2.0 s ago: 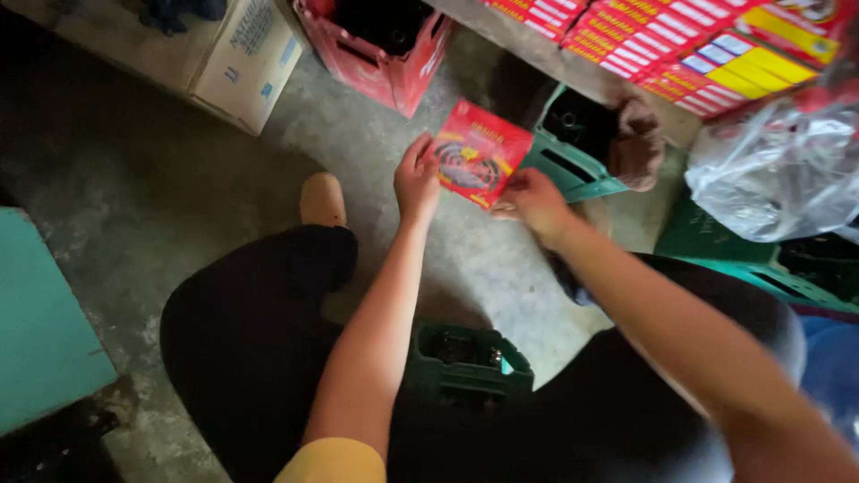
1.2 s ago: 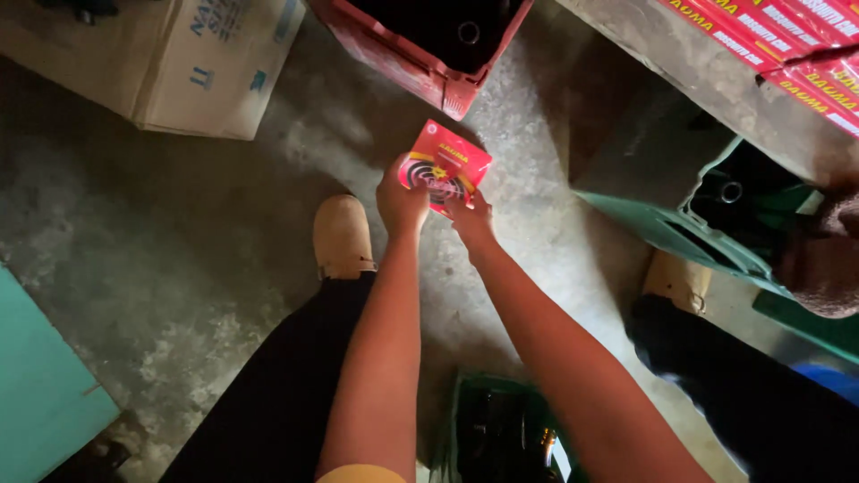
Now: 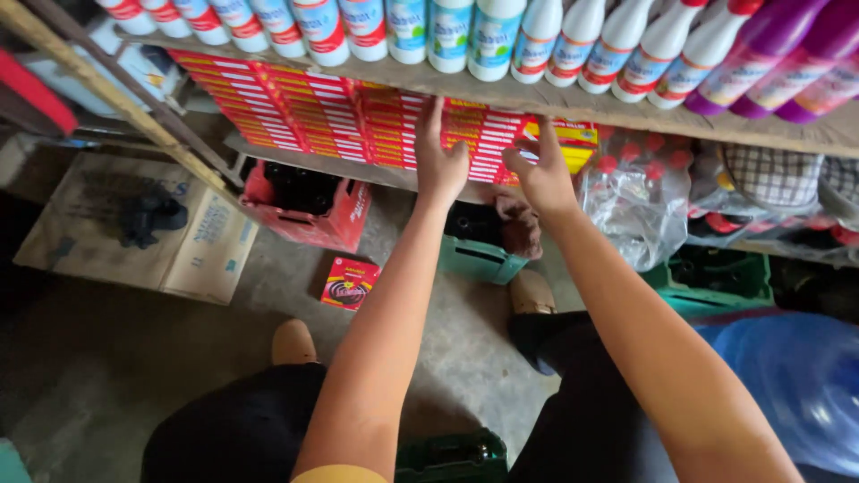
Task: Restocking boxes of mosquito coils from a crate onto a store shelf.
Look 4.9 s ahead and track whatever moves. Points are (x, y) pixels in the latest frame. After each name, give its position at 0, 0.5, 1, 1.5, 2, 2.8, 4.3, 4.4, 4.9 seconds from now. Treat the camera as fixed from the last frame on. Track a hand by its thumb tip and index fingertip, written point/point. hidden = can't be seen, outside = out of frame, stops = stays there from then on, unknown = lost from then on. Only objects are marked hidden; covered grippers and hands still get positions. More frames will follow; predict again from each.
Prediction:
red mosquito coil box: (483, 110) (487, 147) (390, 278) (365, 284) (363, 277) (343, 264) stops
red mosquito coil box: hidden hidden hidden hidden hidden hidden (433, 222) (412, 249) (366, 281)
left hand: (457, 145)/(440, 94) (438, 166)/(420, 159) (370, 293)/(362, 282) (354, 302)/(340, 285) (351, 293)/(341, 277) (372, 260)/(364, 239) (404, 228)/(401, 206) (394, 251)/(392, 233) (349, 296)/(342, 277)
right hand: (510, 156)/(538, 108) (525, 172)/(541, 166) (414, 292)/(418, 268) (372, 302)/(387, 289) (367, 300)/(384, 280) (389, 299)/(388, 286) (441, 246)/(454, 219) (420, 273)/(435, 251) (375, 291)/(390, 278)

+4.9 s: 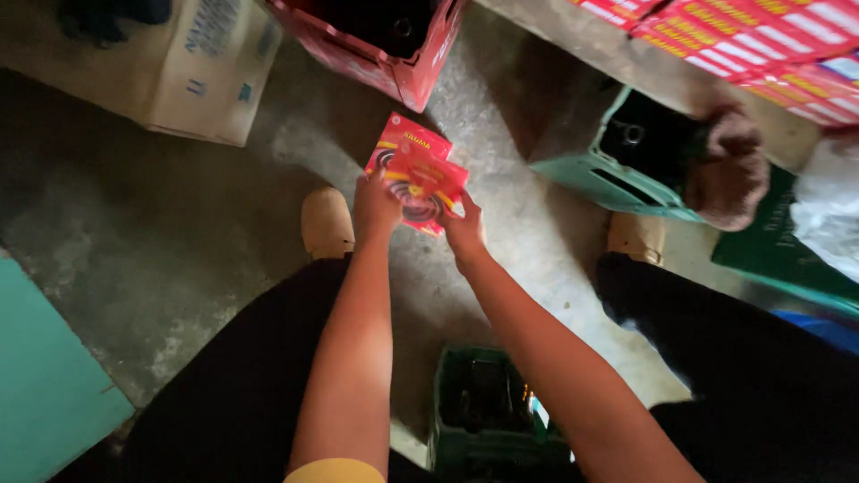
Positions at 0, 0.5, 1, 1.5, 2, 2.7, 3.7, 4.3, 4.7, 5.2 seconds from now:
red mosquito coil box: (424, 188) (411, 160) (415, 162) (406, 167) (406, 167) (406, 167) (406, 167) (406, 167) hidden hidden
red mosquito coil box: hidden hidden hidden hidden outside outside outside (427, 216) (410, 164) (409, 145)
left hand: (392, 195)/(385, 165) (382, 173)/(377, 150) (384, 168)/(382, 147) (440, 137)/(439, 124) outside (842, 47)/outside (618, 136)/(626, 92) (402, 199)/(391, 179) (391, 178)/(385, 158) (395, 178)/(386, 157)
right hand: (432, 205)/(454, 186) (414, 192)/(445, 169) (423, 198)/(451, 176) (500, 175)/(512, 145) outside outside (747, 187)/(788, 192) (452, 219)/(466, 192) (432, 201)/(451, 178) (437, 197)/(458, 177)

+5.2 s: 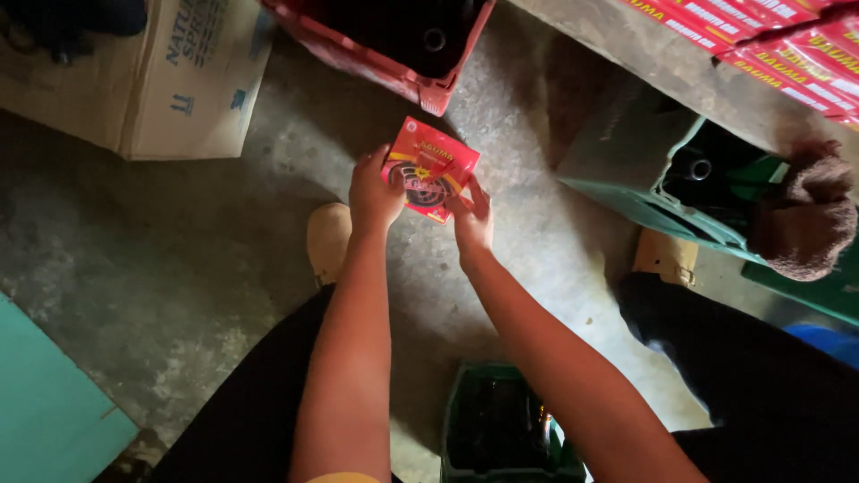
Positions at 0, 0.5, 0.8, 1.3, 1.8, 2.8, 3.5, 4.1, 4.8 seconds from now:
red mosquito coil box: outside outside outside outside outside (725, 189) (386, 169) (391, 154) (368, 179)
left hand: (398, 173)/(388, 149) (406, 159)/(390, 163) (395, 152)/(380, 159) (338, 150)/(330, 141) (824, 142)/outside (603, 158)/(593, 126) (372, 168)/(337, 145) (378, 161)/(347, 131) (539, 142)/(573, 95)
right hand: (445, 198)/(469, 174) (430, 201)/(444, 170) (430, 190)/(442, 171) (470, 224)/(486, 178) (811, 241)/(801, 199) (786, 268)/outside (394, 215)/(416, 188) (402, 205)/(428, 169) (605, 270)/(602, 220)

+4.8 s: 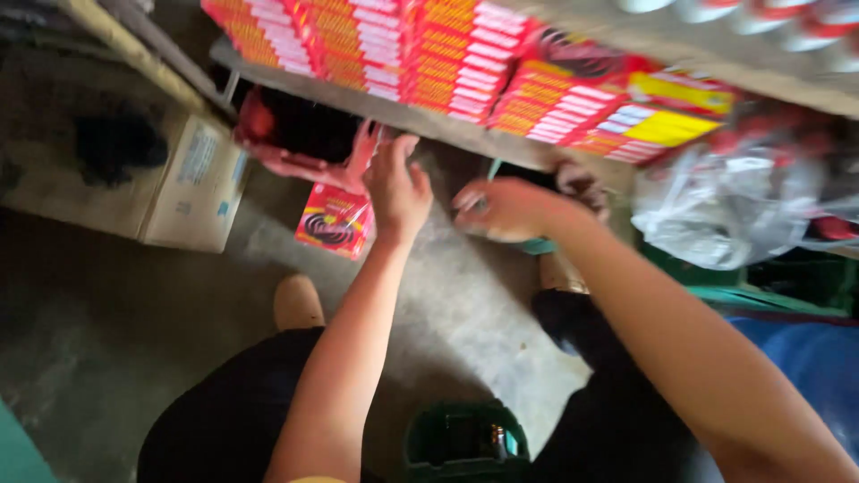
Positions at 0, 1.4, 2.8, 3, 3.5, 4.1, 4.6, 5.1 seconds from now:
red mosquito coil box: (580, 54) (462, 197) (341, 227) (340, 227) (339, 218) stops
red mosquito coil box: hidden (576, 70) (576, 70) (576, 70) (576, 70) (576, 70) (585, 91) (495, 189)
left hand: (416, 170)/(418, 141) (419, 208)/(412, 194) (317, 241)/(309, 228) (315, 240)/(302, 225) (411, 195)/(421, 172) (529, 141)/(521, 76) (537, 110)/(513, 90) (448, 188)/(440, 184)
right hand: (462, 223)/(461, 204) (497, 225)/(512, 205) (354, 253)/(374, 230) (361, 258)/(383, 233) (486, 212)/(477, 194) (566, 162)/(598, 122) (624, 130)/(620, 146) (524, 222)/(535, 205)

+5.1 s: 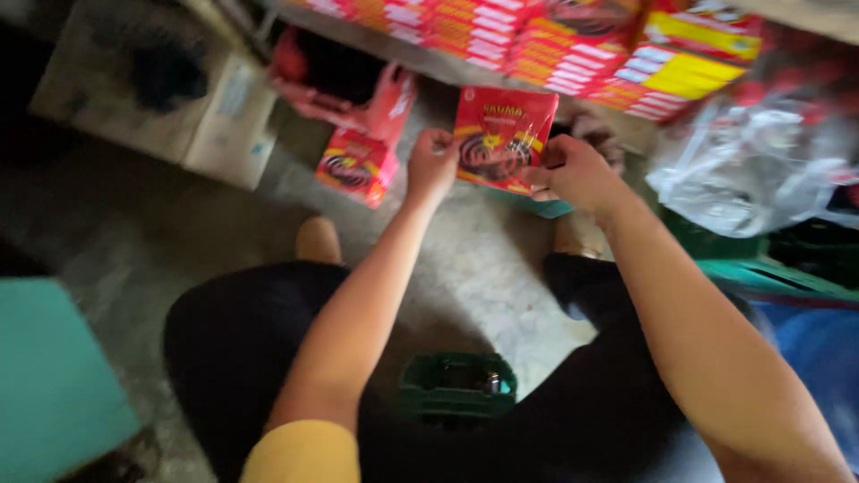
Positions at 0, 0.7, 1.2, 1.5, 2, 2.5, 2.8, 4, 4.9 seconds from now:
red mosquito coil box: (499, 140) (362, 188) (359, 174) (359, 170) (353, 163) (353, 163) (353, 163) (353, 163) hidden
red mosquito coil box: (588, 13) (588, 13) (588, 13) (588, 13) (588, 13) (588, 13) (588, 13) (531, 101) (360, 173)
left hand: (458, 144)/(451, 141) (341, 193)/(338, 177) (346, 186)/(335, 172) (341, 183)/(335, 172) (343, 154)/(338, 135) (479, 102)/(491, 56) (529, 88)/(514, 38) (470, 124)/(472, 93) (338, 183)/(332, 177)
right hand: (525, 173)/(538, 160) (378, 219)/(394, 203) (368, 204)/(392, 192) (366, 210)/(394, 189) (416, 220)/(416, 205) (556, 118)/(592, 72) (563, 108)/(589, 75) (534, 156)/(547, 139) (367, 207)/(394, 189)

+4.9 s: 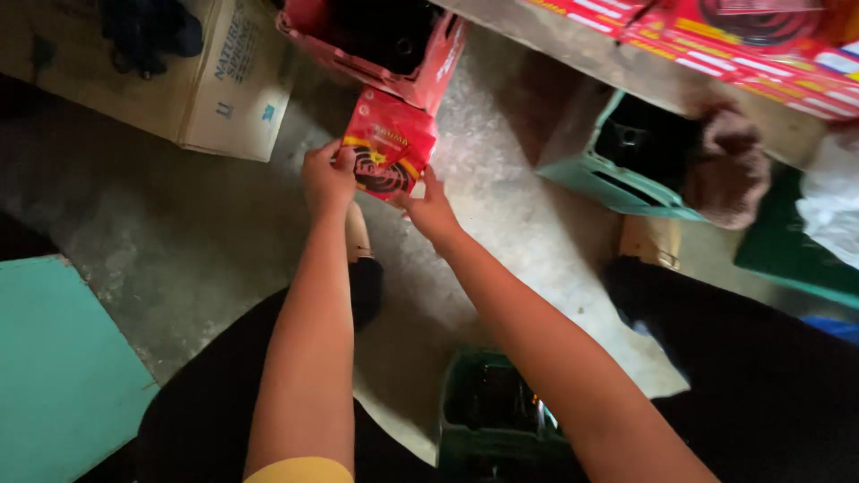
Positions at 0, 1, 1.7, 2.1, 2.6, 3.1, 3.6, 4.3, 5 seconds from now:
red mosquito coil box: (745, 13) (745, 13) (745, 13) (754, 9) (636, 106) (453, 140) (401, 145) stops
left hand: (350, 151)/(343, 142) (344, 129)/(332, 111) (625, 78)/(597, 8) (628, 50)/(580, 18) (549, 106)/(541, 95) (404, 150)/(405, 138) (365, 160)/(359, 147) (366, 166)/(357, 145) (362, 154)/(340, 125)
right hand: (392, 191)/(425, 164) (439, 201)/(439, 163) (714, 122)/(750, 75) (770, 89)/(761, 83) (682, 145)/(694, 114) (488, 170)/(511, 134) (433, 166)/(448, 145) (423, 189)/(444, 154) (446, 209)/(447, 170)

